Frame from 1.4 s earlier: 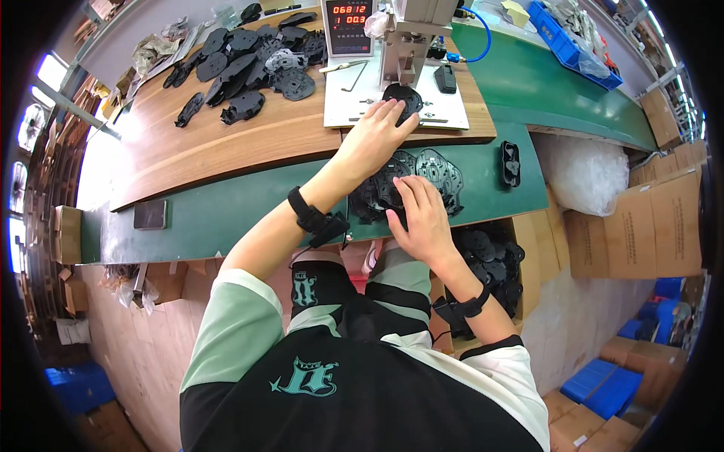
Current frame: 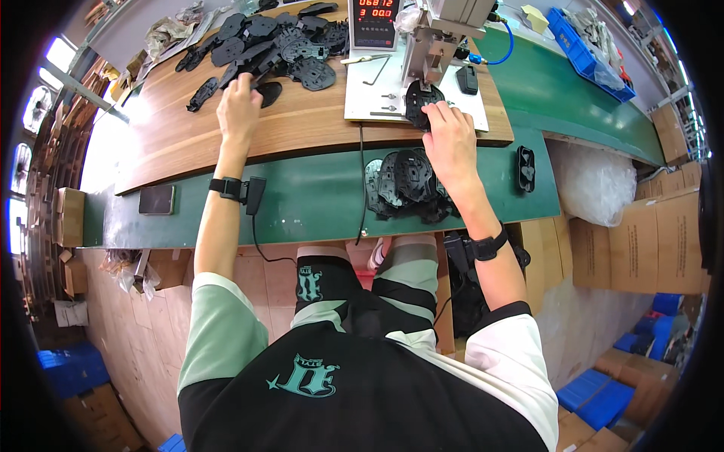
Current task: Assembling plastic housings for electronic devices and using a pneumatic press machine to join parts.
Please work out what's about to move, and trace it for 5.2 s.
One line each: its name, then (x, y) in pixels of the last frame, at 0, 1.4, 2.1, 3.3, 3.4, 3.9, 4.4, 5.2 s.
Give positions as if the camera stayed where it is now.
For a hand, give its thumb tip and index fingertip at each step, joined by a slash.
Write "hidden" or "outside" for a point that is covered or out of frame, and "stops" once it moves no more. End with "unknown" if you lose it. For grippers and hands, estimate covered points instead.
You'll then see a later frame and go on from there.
black oval plastic housing: (422, 104) (460, 120) (463, 175) hidden hidden hidden hidden hidden
black oval plastic housing: hidden (389, 108) (428, 100) (427, 105) (425, 104) (425, 104) (423, 104) (453, 165)
black oval plastic housing: (264, 95) (264, 95) (264, 95) (264, 95) (264, 95) (287, 131) (282, 132) (418, 102)
left hand: (253, 90)/(248, 77) (376, 131)/(399, 116) (425, 127)/(442, 108) (335, 122)/(338, 93) (286, 132)/(286, 110) (275, 168)/(282, 151) (287, 161)/(297, 140) (403, 129)/(429, 114)
right hand: (431, 132)/(426, 111) (468, 135)/(470, 122) (463, 204)/(470, 183) (430, 133)/(426, 111) (427, 131)/(424, 110) (428, 131)/(424, 110) (426, 129)/(423, 110) (460, 185)/(460, 163)

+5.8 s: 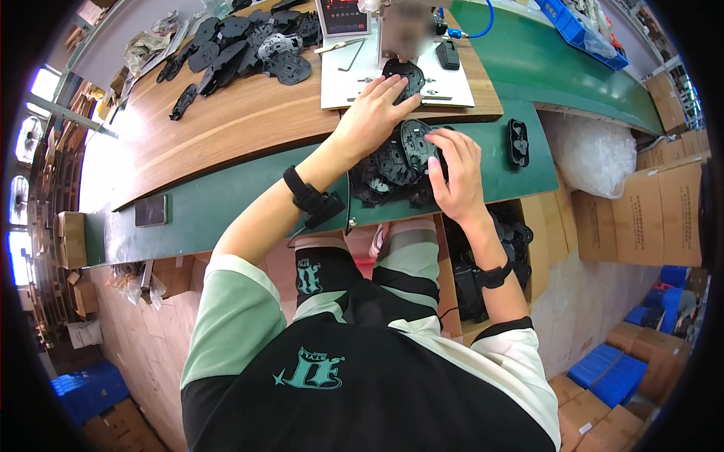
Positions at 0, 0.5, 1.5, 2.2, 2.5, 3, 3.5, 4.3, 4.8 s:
black oval plastic housing: (403, 79) (402, 82) (403, 86) (402, 85) (403, 85) (457, 141) (443, 148) hidden hidden
black oval plastic housing: (288, 68) (288, 68) (294, 97) (280, 125) (296, 117) (397, 88) (405, 80) (403, 79) (398, 83)
left hand: (397, 110)/(418, 92) (401, 111)/(424, 83) (297, 129)/(306, 108) (274, 152)/(290, 122) (286, 140)/(300, 116) (386, 121)/(415, 106) (401, 109)/(423, 93) (400, 106)/(421, 79) (296, 75)/(285, 52)
right hand: (431, 161)/(431, 139) (414, 124)/(418, 87) (410, 113)/(403, 89) (409, 112)/(401, 87) (409, 111)/(401, 87) (464, 158)/(468, 139) (444, 169)/(449, 146) (411, 115)/(410, 87) (410, 111)/(399, 88)

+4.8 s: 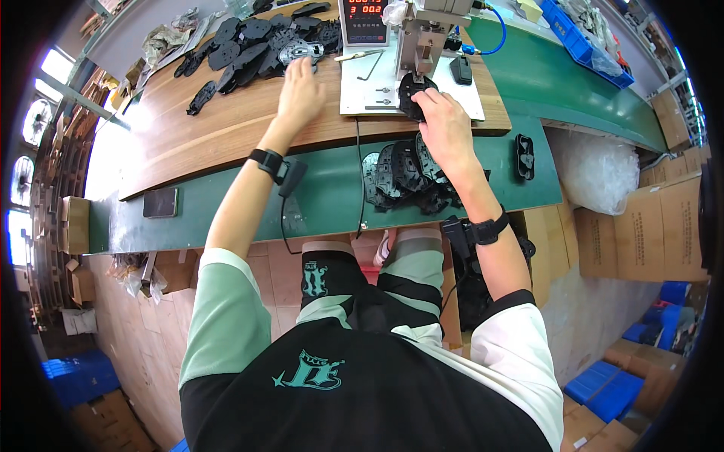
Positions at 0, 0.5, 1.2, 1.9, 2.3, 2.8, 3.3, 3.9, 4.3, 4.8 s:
black oval plastic housing: (416, 95) (419, 97) (419, 96) (494, 153) (484, 163) (486, 163) stops
black oval plastic housing: (306, 85) (307, 96) (289, 120) (328, 119) (426, 107) (428, 93) (423, 92) (422, 93) (416, 89) (414, 97)
black oval plastic housing: (301, 51) (301, 51) (301, 51) (301, 51) (301, 51) (301, 51) (301, 51) (301, 51) (301, 51) (303, 67)
left hand: (318, 80)/(309, 57) (310, 111)/(309, 91) (275, 136)/(286, 115) (313, 134)/(328, 105) (409, 130)/(431, 112) (411, 115)/(430, 102) (411, 114)/(432, 97) (412, 116)/(427, 97) (423, 123)/(431, 85) (325, 86)/(319, 63)
right hand: (426, 122)/(417, 100) (426, 122)/(419, 102) (426, 121)/(420, 103) (497, 170)/(499, 153) (482, 182)/(488, 163) (486, 181)/(489, 164) (487, 180)/(488, 163) (436, 141)/(434, 112) (429, 117)/(428, 98) (426, 122)/(420, 103)

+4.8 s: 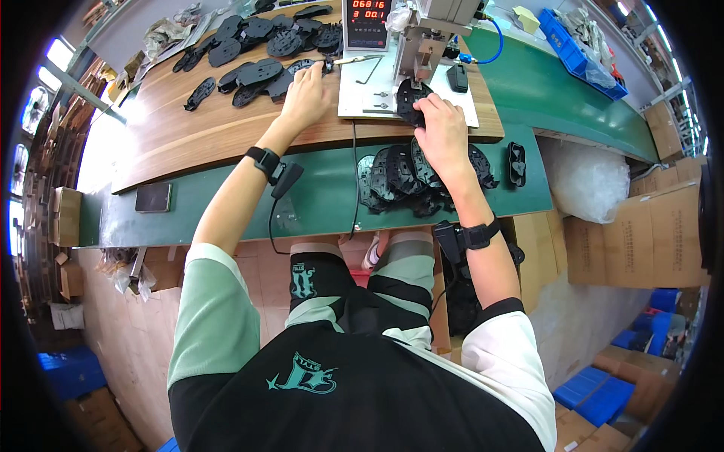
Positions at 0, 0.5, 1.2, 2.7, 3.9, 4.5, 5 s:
black oval plastic housing: (413, 102) (420, 105) (428, 99) (483, 164) stops
black oval plastic housing: (305, 67) (319, 109) (350, 102) (418, 95) (419, 102) (420, 100) (497, 96)
left hand: (324, 88)/(320, 65) (321, 136)/(322, 114) (334, 130)/(354, 106) (411, 130)/(428, 98) (288, 124)/(287, 111) (287, 126)/(288, 115) (290, 131)/(288, 115)
right hand: (422, 127)/(418, 108) (427, 130)/(424, 112) (439, 116)/(436, 100) (423, 129)/(421, 109) (430, 126)/(424, 111) (427, 114)/(423, 97) (502, 96)/(509, 81)

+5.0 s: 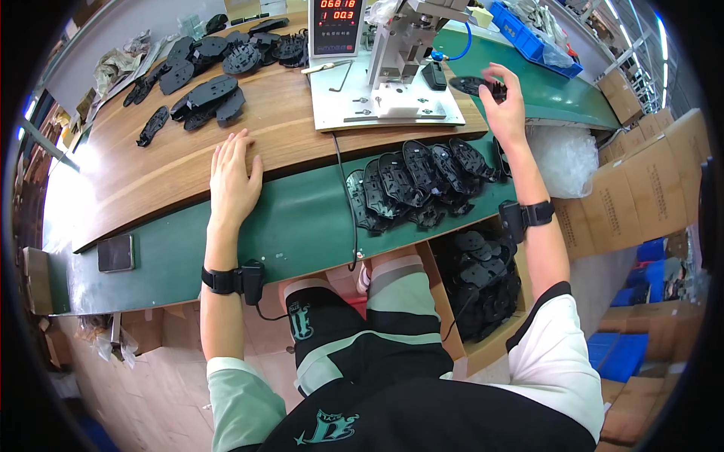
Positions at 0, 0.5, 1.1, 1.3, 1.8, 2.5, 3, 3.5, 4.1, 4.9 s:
black oval plastic housing: (476, 87) (461, 78) (446, 73) (439, 61) (440, 62) (440, 62) (440, 61) (440, 60) (455, 107) (433, 162)
left hand: (254, 157)/(249, 140) (252, 160)/(249, 142) (257, 159)/(253, 139) (254, 159)/(250, 140) (255, 159)/(251, 141) (256, 156)/(252, 137) (256, 155)/(251, 137) (255, 156)/(250, 139) (255, 155)/(248, 134) (325, 178)/(335, 163)
right hand: (479, 86)/(483, 71) (461, 64)/(464, 45) (447, 51)/(457, 50) (419, 72)/(448, 44) (421, 71)/(447, 47) (422, 76)/(448, 48) (424, 73)/(452, 46) (422, 73)/(454, 46) (444, 130)/(455, 107) (400, 225)/(394, 213)

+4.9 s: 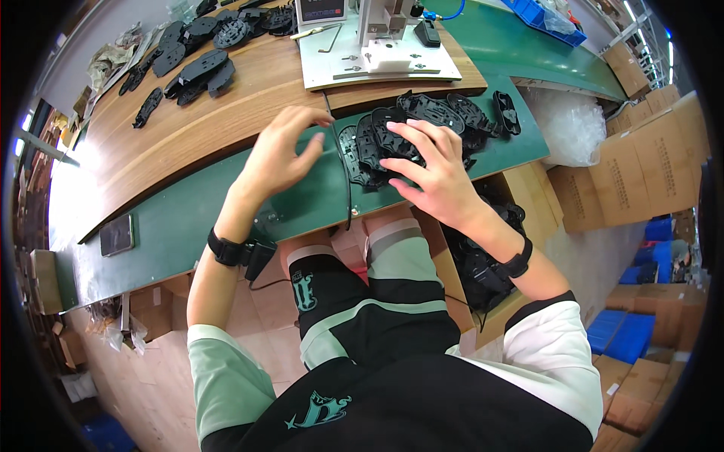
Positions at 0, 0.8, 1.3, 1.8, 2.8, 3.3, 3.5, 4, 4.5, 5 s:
black oval plastic housing: (390, 133) (377, 136) (376, 99) (463, 34) (445, 22) (442, 24) (441, 24) (442, 25) (444, 25) (463, 109)
left hand: (316, 136)/(326, 120) (331, 121)/(346, 101) (349, 134)/(352, 118) (328, 117)/(340, 106) (336, 128)/(346, 117) (335, 128)/(344, 121) (336, 127)/(344, 120) (337, 129)/(345, 121) (338, 129)/(345, 120) (350, 153)/(359, 134)
right hand: (398, 181)/(390, 168) (415, 130)/(409, 127) (393, 100)/(395, 86) (469, 23)/(471, 16) (422, 32)/(447, 9) (419, 34)/(445, 9) (419, 35)/(444, 9) (420, 35)/(447, 8) (423, 35)/(452, 9) (452, 124)/(461, 98)

